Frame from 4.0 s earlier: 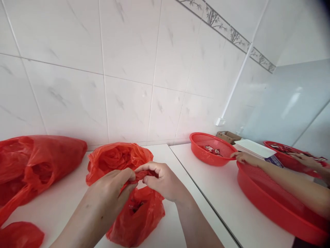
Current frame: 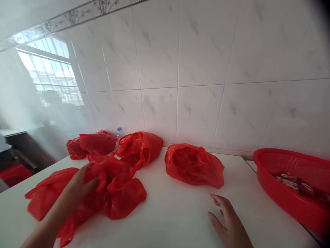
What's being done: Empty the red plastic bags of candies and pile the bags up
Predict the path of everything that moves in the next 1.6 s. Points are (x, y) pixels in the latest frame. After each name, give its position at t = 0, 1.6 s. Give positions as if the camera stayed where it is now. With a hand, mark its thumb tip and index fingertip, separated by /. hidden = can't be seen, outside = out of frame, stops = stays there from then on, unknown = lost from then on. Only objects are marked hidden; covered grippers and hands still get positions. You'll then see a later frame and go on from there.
right hand: (213, 211)/(212, 196) (265, 197)/(260, 193)

